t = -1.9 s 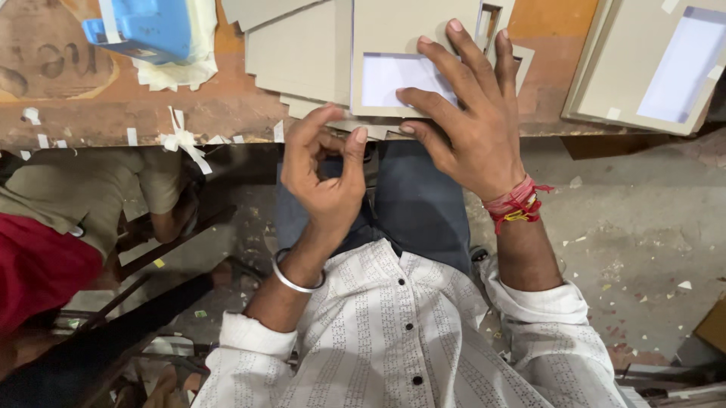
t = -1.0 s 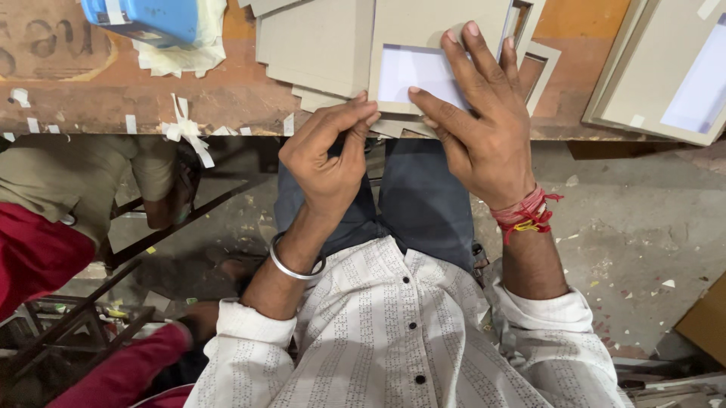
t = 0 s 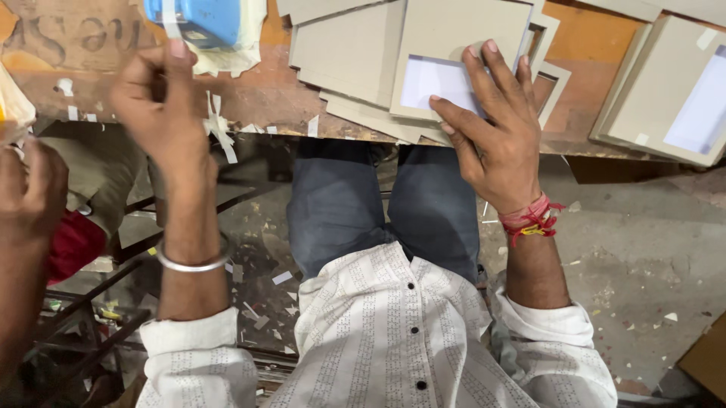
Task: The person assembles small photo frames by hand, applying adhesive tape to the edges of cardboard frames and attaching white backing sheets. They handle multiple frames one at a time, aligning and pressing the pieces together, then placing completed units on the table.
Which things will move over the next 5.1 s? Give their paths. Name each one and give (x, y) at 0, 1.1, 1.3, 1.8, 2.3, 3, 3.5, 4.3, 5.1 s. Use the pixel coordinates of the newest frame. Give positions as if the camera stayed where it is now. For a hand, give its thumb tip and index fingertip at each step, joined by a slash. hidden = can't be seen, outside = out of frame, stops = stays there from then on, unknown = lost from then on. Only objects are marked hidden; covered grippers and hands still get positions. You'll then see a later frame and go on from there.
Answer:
cardboard photo frame with white backing: (462, 60) (452, 45) (452, 48) (449, 53) (455, 79) (438, 109) (453, 54) (463, 55) (456, 59)
small strip of adhesive tape: (171, 27) (296, 74) (342, 87) (356, 91) (349, 138) (300, 143) (321, 50) (414, 60) (396, 97)
left hand: (165, 42)/(178, 59) (351, 100)/(298, 76) (393, 118)/(350, 91) (408, 106)/(365, 89) (420, 141)/(352, 112) (375, 139)/(300, 121) (397, 96)/(315, 49) (409, 103)/(411, 66) (394, 100)/(397, 76)
right hand: (448, 119)/(434, 102) (440, 111)/(432, 86) (435, 111)/(430, 91) (427, 121)/(427, 96) (433, 144)/(439, 122) (432, 174)/(437, 148) (429, 135)/(449, 92) (464, 112)/(530, 43) (453, 124)/(496, 38)

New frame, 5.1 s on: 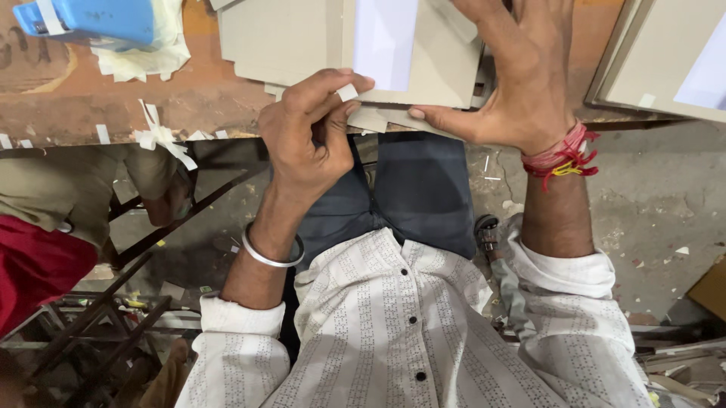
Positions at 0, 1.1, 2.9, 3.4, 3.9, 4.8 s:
cardboard photo frame with white backing: (412, 34) (410, 43) (403, 34) (408, 38) (408, 35) (419, 85)
small strip of adhesive tape: (347, 92) (294, 52) (354, 109) (363, 99) (356, 106) (373, 157)
left hand: (350, 92)/(341, 70) (351, 94)/(281, 44) (351, 111)/(357, 111) (362, 98)/(369, 112) (361, 118)/(364, 117) (378, 160)/(373, 154)
right hand: (424, 109)/(456, 0) (426, 110)/(436, 32) unknown

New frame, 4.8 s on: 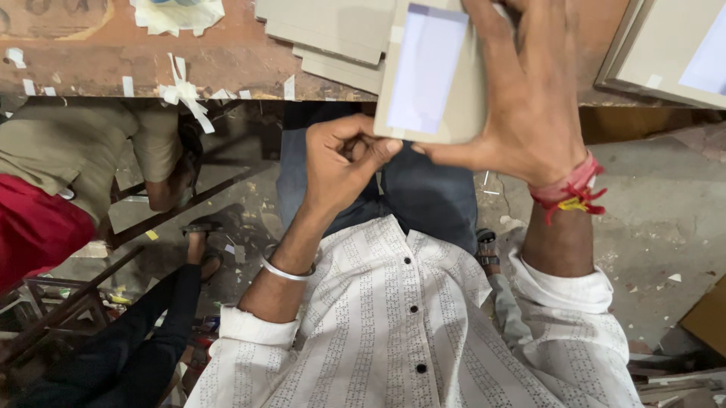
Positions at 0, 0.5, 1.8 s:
cardboard photo frame with white backing: (447, 66) (451, 105) (467, 81)
small strip of adhesive tape: (396, 133) (412, 174) (396, 121)
left hand: (397, 139)/(392, 134) (349, 103)/(363, 115) (402, 137)/(386, 105)
right hand: (429, 138)/(477, 3) (430, 181)/(482, 39) (425, 136)/(518, 37)

